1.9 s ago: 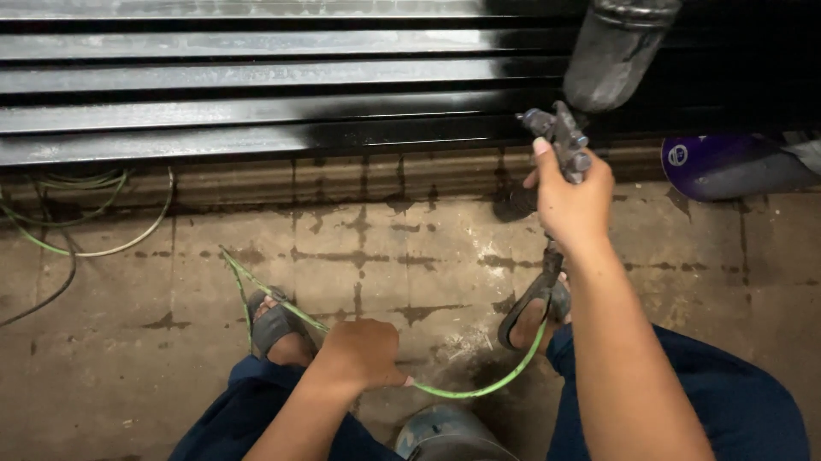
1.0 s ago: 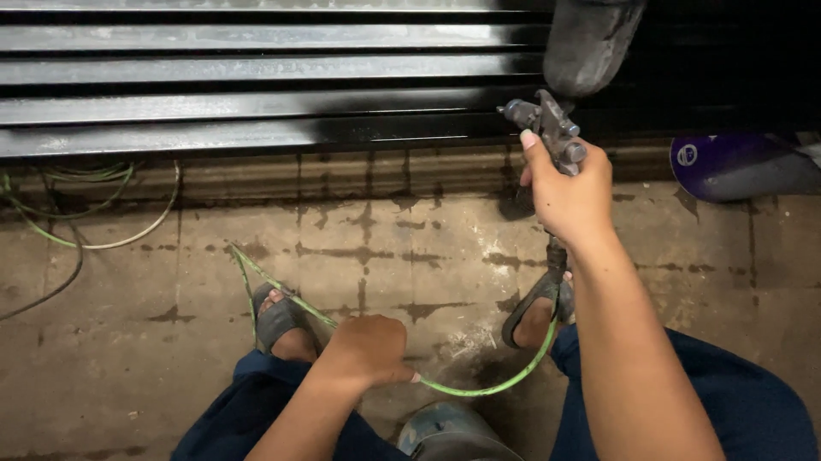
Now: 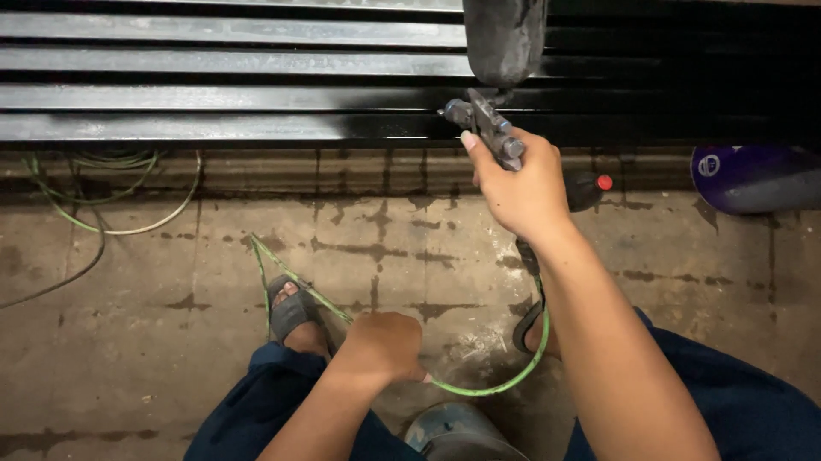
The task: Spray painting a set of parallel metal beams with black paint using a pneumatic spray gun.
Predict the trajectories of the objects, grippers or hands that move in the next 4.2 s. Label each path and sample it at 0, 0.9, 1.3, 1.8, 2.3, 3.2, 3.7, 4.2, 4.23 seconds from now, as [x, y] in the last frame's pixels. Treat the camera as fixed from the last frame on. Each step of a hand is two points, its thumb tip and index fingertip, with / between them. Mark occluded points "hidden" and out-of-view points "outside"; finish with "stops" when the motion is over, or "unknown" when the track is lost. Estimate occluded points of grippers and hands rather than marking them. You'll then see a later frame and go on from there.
gray pneumatic spray gun with paint cup: [491, 113] [430, 108] [427, 109] [460, 108] [506, 110] [626, 128] [614, 137] [566, 133] [562, 131]
right hand: [469, 137]/[481, 173] [412, 132]/[431, 172] [407, 134]/[423, 170] [439, 130]/[450, 165] [479, 130]/[489, 174] [597, 137]/[589, 152] [581, 150]/[574, 188] [536, 152]/[534, 200] [533, 152]/[532, 200]

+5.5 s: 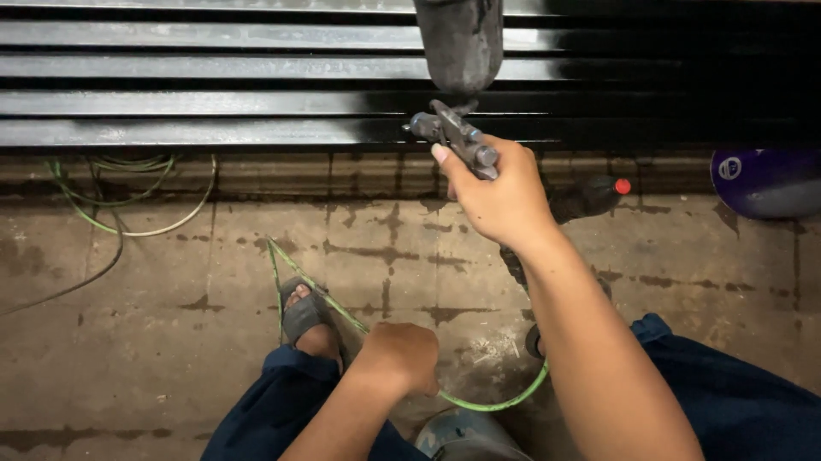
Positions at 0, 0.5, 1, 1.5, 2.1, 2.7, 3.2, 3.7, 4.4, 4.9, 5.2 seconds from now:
gray pneumatic spray gun with paint cup: [455, 124] [441, 83] [465, 84] [524, 92] [623, 95] [664, 81] [626, 78] [585, 77] [527, 73] [478, 66] [458, 64]
green air hose: [445, 396] [447, 384] [449, 386] [452, 388] [456, 372] [469, 369] [469, 374] [466, 375] [462, 382] stops
left hand: [433, 392]/[414, 378] [431, 381]/[414, 375] [435, 386]/[414, 378] [437, 386]/[414, 378] [445, 375]/[421, 373] [455, 366]/[440, 367] [454, 367]/[436, 376] [451, 372]/[435, 371] [452, 382]/[425, 376] stops
right hand: [439, 150]/[457, 189] [422, 114]/[427, 126] [443, 110]/[449, 128] [500, 113]/[504, 139] [594, 110]/[588, 142] [632, 98]/[631, 124] [596, 96]/[597, 122] [557, 99]/[561, 126] [503, 95]/[510, 115] [457, 89]/[465, 107] [439, 87]/[450, 109]

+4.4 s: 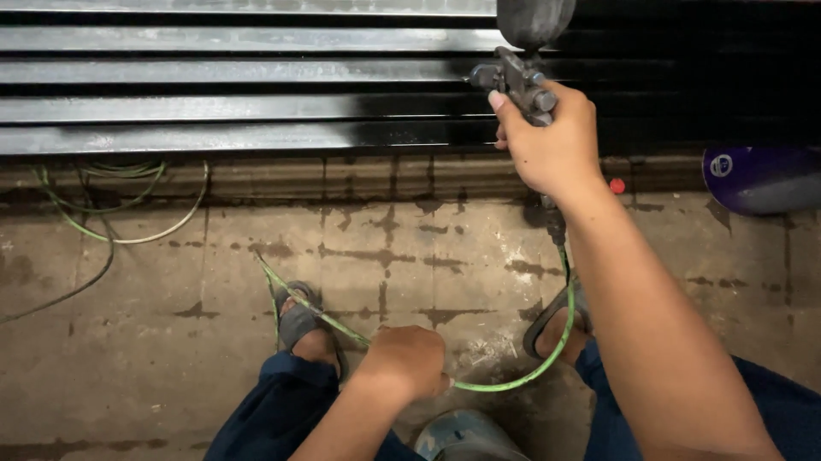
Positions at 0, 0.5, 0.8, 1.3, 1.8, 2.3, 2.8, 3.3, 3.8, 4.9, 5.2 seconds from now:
gray pneumatic spray gun with paint cup: [520, 74] [471, 68] [451, 67] [419, 66] [426, 85] [457, 85] [492, 82] [544, 88] [610, 98] [635, 98] [608, 102]
left hand: [450, 385]/[423, 380] [447, 385]/[419, 384] [448, 385]/[420, 384] [447, 387]/[421, 387] [444, 389]/[421, 388] [443, 388]/[421, 387] [450, 387]/[425, 382] [452, 388]/[423, 383] [455, 391]/[432, 384] [468, 390]/[438, 386] [467, 395]/[434, 386]
right hand: [496, 96]/[504, 117] [450, 91]/[459, 109] [432, 90]/[443, 111] [402, 95]/[408, 108] [409, 113]/[420, 133] [437, 110]/[444, 126] [470, 106]/[477, 126] [517, 109]/[521, 133] [582, 114]/[579, 137] [601, 114]/[600, 147] [579, 120]/[578, 149]

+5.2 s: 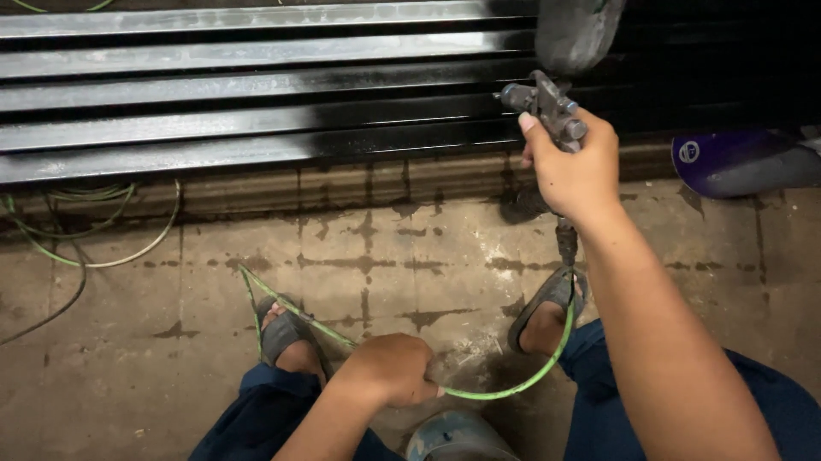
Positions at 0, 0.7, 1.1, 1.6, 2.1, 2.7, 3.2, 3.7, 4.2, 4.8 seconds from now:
gray pneumatic spray gun with paint cup: [554, 97] [579, 98] [606, 91] [560, 91] [512, 99] [473, 96] [441, 97] [399, 96] [366, 92] [385, 91]
left hand: [443, 395]/[409, 389] [441, 396]/[406, 389] [442, 394]/[419, 382] [441, 394]/[411, 392] [436, 393]/[403, 393] [436, 396]/[407, 392] [434, 396]/[406, 395] stops
right hand: [528, 116]/[530, 145] [552, 116]/[549, 143] [576, 105]/[573, 134] [532, 110]/[534, 147] [489, 119]/[495, 148] [452, 118]/[460, 145] [423, 120]/[435, 150] [383, 121]/[394, 141] [350, 116]/[362, 134] [370, 117]/[379, 131]

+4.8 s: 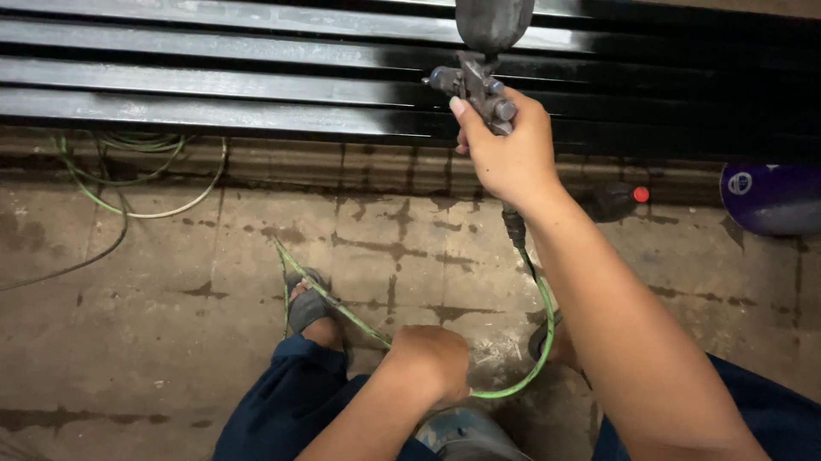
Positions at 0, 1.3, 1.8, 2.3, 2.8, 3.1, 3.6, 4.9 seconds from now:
gray pneumatic spray gun with paint cup: [480, 78] [695, 107] [682, 97] [643, 91] [622, 79] [596, 77] [553, 72] [470, 36]
left hand: [466, 391]/[440, 389] [480, 389]/[450, 381] [484, 391]/[450, 382] [483, 392]/[451, 378] [479, 393]/[446, 385] stops
right hand: [459, 103]/[464, 118] [664, 116]/[659, 110] [645, 108]/[640, 129] [610, 107]/[611, 128] [591, 95]/[590, 116] [567, 96]/[567, 116] [527, 94]/[531, 106] [447, 59]/[458, 79]

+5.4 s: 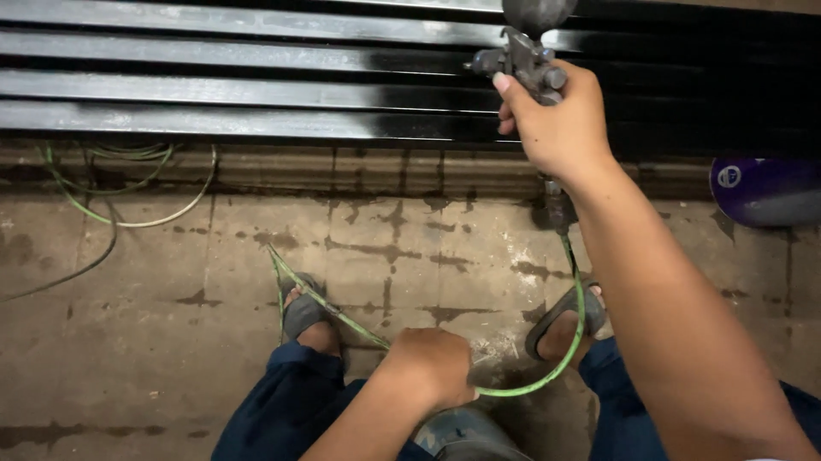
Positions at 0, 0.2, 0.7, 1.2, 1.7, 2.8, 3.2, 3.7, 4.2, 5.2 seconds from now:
gray pneumatic spray gun with paint cup: [527, 58] [568, 66] [703, 108] [689, 99] [551, 92] [459, 100] [491, 102] [562, 96] [684, 93] [638, 81]
green air hose: [485, 391] [486, 393] [485, 391] [466, 383] [459, 380] [468, 388] [475, 387] [471, 378] [488, 376] [478, 381]
left hand: [477, 398]/[441, 392] [479, 400]/[443, 391] [477, 391]/[449, 378] [455, 372]/[434, 356] [453, 373]/[420, 371] [464, 381]/[425, 385] [475, 378]/[435, 384] [468, 366]/[434, 355] [480, 367]/[439, 367] [472, 374]/[438, 365]
right hand: [502, 77]/[507, 93] [543, 85]/[545, 105] [669, 120]/[666, 119] [648, 115]/[653, 131] [525, 122]/[534, 144] [443, 132]/[441, 133] [473, 132]/[481, 147] [536, 125]/[544, 145] [650, 110]/[648, 118] [608, 98]/[623, 48]

